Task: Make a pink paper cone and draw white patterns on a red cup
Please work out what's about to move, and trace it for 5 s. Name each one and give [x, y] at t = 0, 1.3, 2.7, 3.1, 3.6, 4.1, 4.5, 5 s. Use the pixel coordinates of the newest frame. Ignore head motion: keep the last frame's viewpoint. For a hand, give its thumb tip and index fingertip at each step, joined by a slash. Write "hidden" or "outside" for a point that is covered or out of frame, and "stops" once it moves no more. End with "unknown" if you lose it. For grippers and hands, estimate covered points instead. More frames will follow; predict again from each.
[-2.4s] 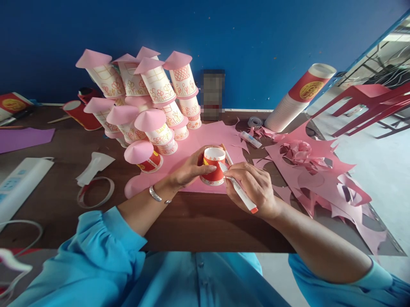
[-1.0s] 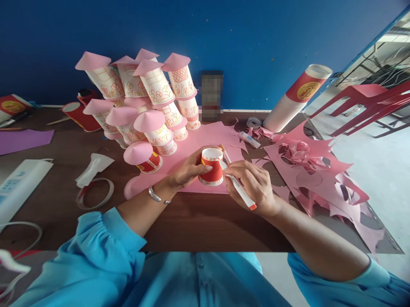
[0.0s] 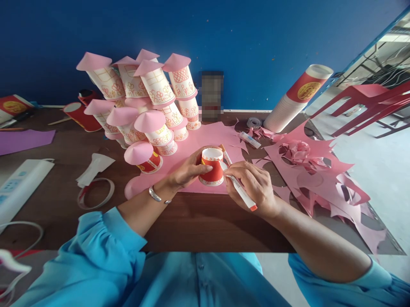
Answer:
red paper cup with gold emblem: [211, 166] [209, 164] [207, 157] [208, 166] [215, 166] [211, 158] stops
white marker with red end: [240, 189] [233, 166] [243, 183] [245, 191] [244, 190] [245, 187] [241, 190] [241, 188]
left hand: [213, 169]/[221, 151] [203, 159]/[215, 153] [203, 152]/[217, 147] [209, 162]/[217, 148] [215, 166]/[223, 150] [210, 160]/[219, 150] [214, 163]/[222, 151] [214, 161]/[222, 154]
right hand: [228, 175]/[224, 178] [211, 186]/[223, 154] [230, 184]/[227, 160] [225, 179]/[224, 171] [227, 176]/[224, 174] [228, 175]/[226, 169] [224, 177]/[220, 172] [225, 174]/[221, 169]

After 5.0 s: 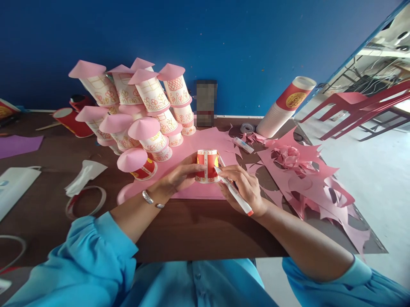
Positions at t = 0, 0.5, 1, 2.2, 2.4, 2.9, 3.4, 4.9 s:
left hand: [209, 167]/[216, 160] [205, 165]/[214, 148] [212, 168]/[217, 159] [204, 164]/[214, 156] [203, 163]/[215, 155] [207, 169]/[219, 155] [205, 169]/[217, 160] [207, 172]/[218, 161]
right hand: [219, 180]/[215, 175] [220, 180]/[216, 175] [218, 182]/[215, 177] [220, 182]/[218, 179] [221, 181]/[221, 183] stops

